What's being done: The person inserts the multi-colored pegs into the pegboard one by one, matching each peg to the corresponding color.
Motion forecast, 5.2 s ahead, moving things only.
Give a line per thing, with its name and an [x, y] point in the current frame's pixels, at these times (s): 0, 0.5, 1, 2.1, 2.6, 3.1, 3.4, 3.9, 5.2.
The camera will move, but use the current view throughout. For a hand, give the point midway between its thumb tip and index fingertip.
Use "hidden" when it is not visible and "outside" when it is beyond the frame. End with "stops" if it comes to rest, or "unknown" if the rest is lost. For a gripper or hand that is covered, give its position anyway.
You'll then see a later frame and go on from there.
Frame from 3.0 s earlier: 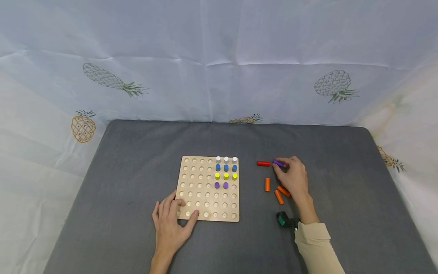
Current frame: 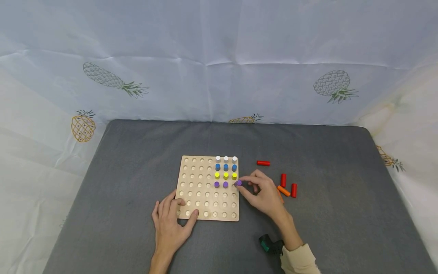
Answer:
red peg: [263, 163] [263, 163] [263, 163] [263, 163] [263, 163] [263, 167] [263, 168] [260, 169] [245, 183]
right hand: [238, 188] [234, 191] [234, 190] [256, 170] [260, 166] [260, 168] [259, 168] [258, 170] [244, 188]

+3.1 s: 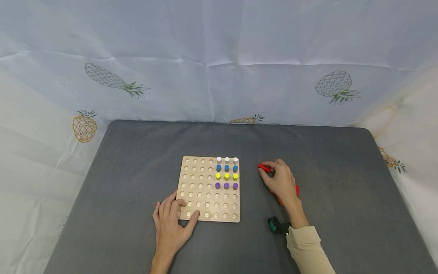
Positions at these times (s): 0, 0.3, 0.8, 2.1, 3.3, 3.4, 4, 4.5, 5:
red peg: [264, 167] [264, 169] [261, 170] [246, 184] [223, 195] [221, 196] [217, 195] stops
right hand: [261, 168] [260, 169] [259, 171] [245, 189] [222, 200] [219, 200] [215, 199] stops

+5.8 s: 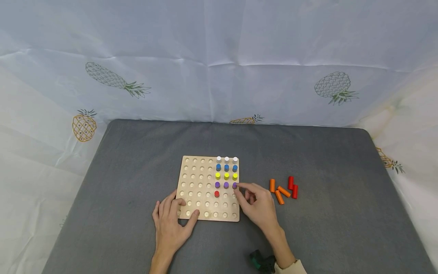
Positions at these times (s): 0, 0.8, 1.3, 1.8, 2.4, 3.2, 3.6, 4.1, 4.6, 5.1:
red peg: [291, 183] [291, 183] [291, 183] [293, 182] [294, 183] [293, 182] [290, 177] [281, 176] [268, 179] [253, 184]
right hand: [236, 192] [273, 181] [287, 180] [291, 181] [293, 181] [292, 181] [291, 179] [281, 180] [267, 184] [253, 189]

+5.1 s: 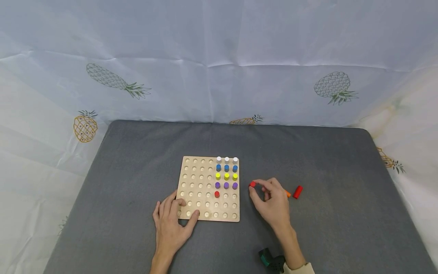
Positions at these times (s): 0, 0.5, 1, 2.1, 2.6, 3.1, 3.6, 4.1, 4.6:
red peg: [253, 184] [239, 190] [229, 194] stops
right hand: [253, 189] [240, 195] [228, 198] [227, 198] [239, 196] [264, 190] [288, 188] [300, 190] [300, 191]

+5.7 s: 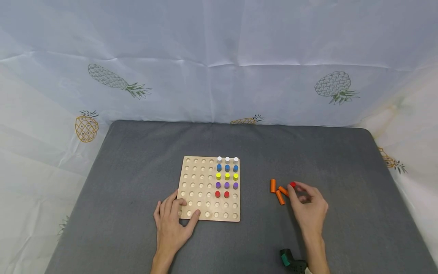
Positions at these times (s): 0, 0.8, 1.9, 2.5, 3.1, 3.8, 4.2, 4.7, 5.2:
red peg: [293, 185] [267, 186] [238, 194] stops
right hand: [294, 188] [265, 190] [236, 198] [233, 201] [234, 200] [255, 191] [267, 188] [278, 185] [274, 185]

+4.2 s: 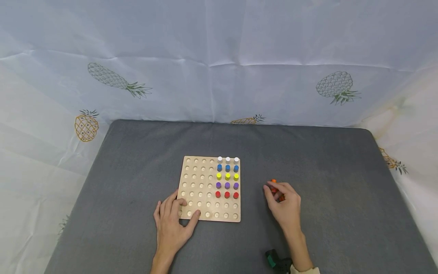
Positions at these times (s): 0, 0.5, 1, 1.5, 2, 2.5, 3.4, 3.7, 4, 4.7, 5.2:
orange peg: [274, 185] [274, 185] [274, 184] [272, 185] [271, 187] [270, 187] [260, 189] [253, 191] [244, 196] [229, 204] [219, 205]
right hand: [267, 189] [279, 186] [275, 185] [272, 186] [270, 187] [268, 186] [257, 190] [251, 195] [243, 202] [228, 209] [218, 210]

